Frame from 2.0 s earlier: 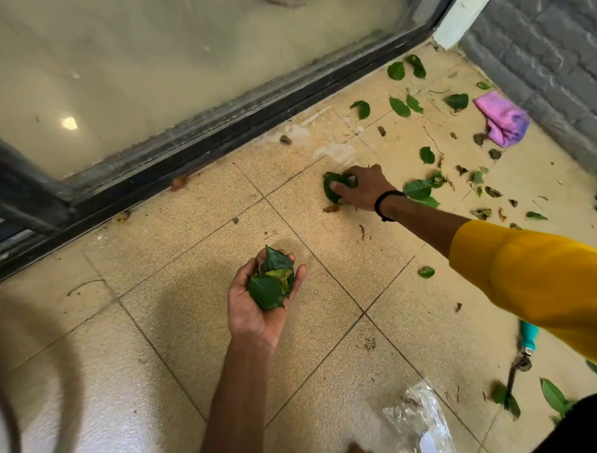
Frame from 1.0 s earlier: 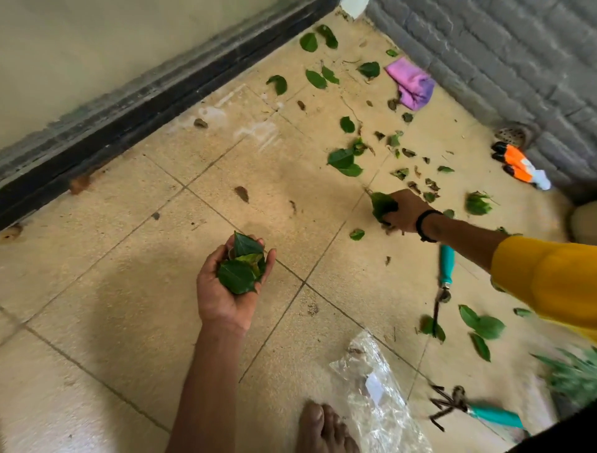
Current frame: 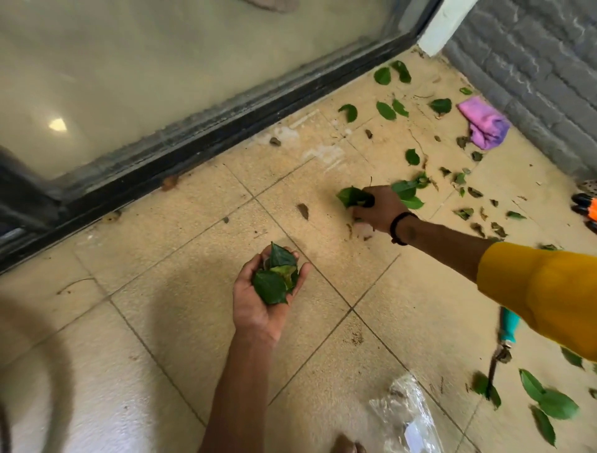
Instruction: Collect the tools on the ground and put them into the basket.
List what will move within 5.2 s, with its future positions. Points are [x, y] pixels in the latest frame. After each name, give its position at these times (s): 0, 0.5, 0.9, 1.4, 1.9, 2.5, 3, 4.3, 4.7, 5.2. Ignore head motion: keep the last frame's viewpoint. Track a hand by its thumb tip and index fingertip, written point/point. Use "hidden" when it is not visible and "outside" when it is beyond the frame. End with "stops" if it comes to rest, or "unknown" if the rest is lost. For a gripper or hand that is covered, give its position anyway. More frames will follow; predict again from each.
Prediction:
bunch of green and yellow leaves: [276, 276] [259, 276] [250, 274] [296, 215] hidden hidden hidden hidden hidden hidden
small bunch of green leaves: [354, 197] [301, 218] [317, 212] [365, 117] hidden hidden hidden hidden hidden hidden
left hand: [264, 256]/[277, 248] [245, 258]/[258, 250] [239, 255]/[252, 248] [308, 104]/[341, 86] unknown
right hand: [349, 210]/[355, 204] [306, 225]/[306, 215] [319, 225]/[325, 220] [386, 136]/[375, 109] unknown

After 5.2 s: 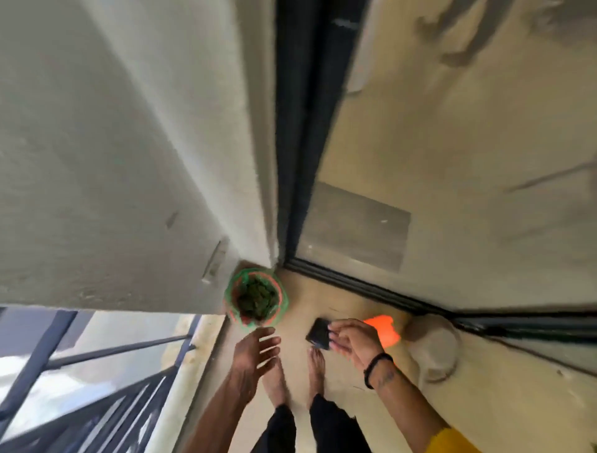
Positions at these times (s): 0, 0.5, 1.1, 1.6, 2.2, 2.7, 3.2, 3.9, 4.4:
left hand: [271, 336]/[282, 335] [497, 389]/[511, 408] outside outside outside outside outside outside outside
right hand: [346, 347]/[337, 336] outside outside outside outside outside outside outside outside

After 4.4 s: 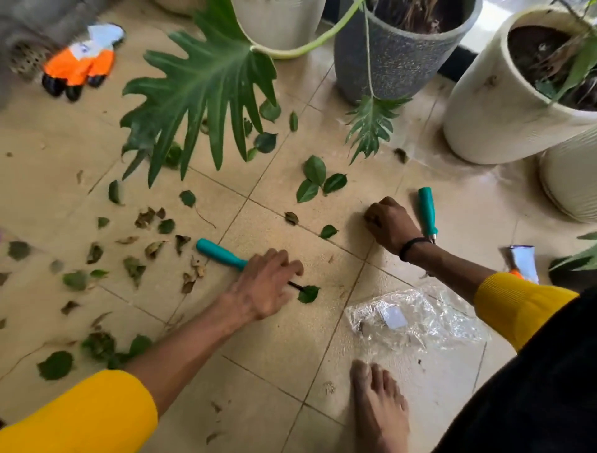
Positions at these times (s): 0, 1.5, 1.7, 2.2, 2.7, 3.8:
bunch of green and dry leaves: hidden [279, 226] [273, 223] [257, 227] [256, 229] [279, 224]
left hand: [295, 293]/[304, 268] [271, 214]/[282, 212] [263, 208]/[279, 208] [245, 212]/[264, 207] [252, 213]/[268, 204] [265, 211]/[279, 198]
right hand: [369, 222]/[367, 219] [310, 193]/[329, 164] [294, 204]/[313, 158] [289, 187]/[292, 188] [260, 229]/[254, 223] [344, 181]/[342, 179]

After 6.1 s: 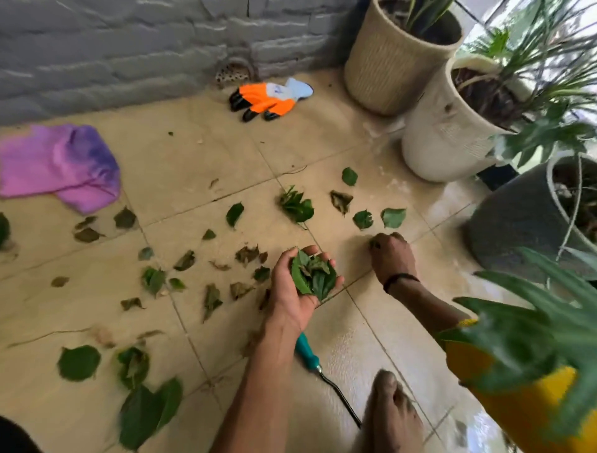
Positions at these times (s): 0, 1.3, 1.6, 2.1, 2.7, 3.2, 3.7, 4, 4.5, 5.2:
bunch of green and dry leaves: [313, 275] [286, 269] [286, 264] [287, 265] [277, 265] [262, 259] [250, 257] [233, 255] [219, 259] [209, 261]
left hand: [300, 249]/[319, 249] [267, 252]/[287, 242] [268, 247]/[287, 237] [267, 248]/[288, 239] [253, 248]/[273, 238] [248, 238]/[272, 229] [229, 236]/[250, 226] [211, 235]/[232, 224] [197, 244]/[218, 231] [184, 247]/[205, 228]
right hand: [377, 247]/[374, 246] [349, 225]/[355, 211] [374, 227]/[367, 222] [363, 249]/[370, 253] [333, 233]/[341, 224] [253, 253]/[261, 239] [332, 196]/[336, 188] [335, 185]/[338, 184] [316, 178]/[312, 171] [195, 241]/[194, 232]

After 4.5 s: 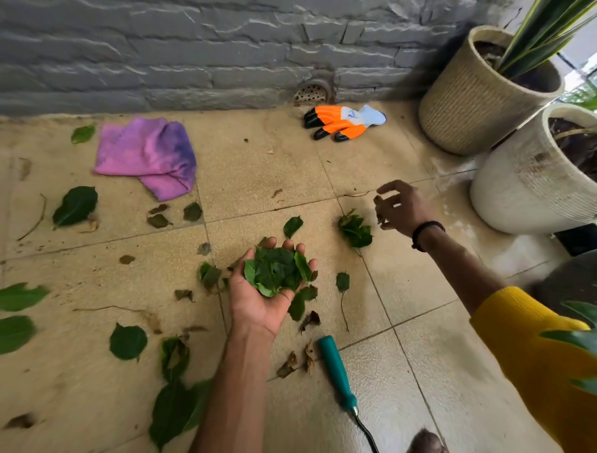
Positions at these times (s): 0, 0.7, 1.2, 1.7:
bunch of green and dry leaves: [277, 270] [266, 270] [268, 262] [242, 268]
left hand: [259, 250]/[282, 241] [246, 250]/[268, 236] [241, 245]/[269, 233] [218, 252]/[245, 239]
right hand: [381, 206]/[377, 198] [262, 248]/[262, 238] [307, 217]/[323, 201] [294, 343]/[295, 268]

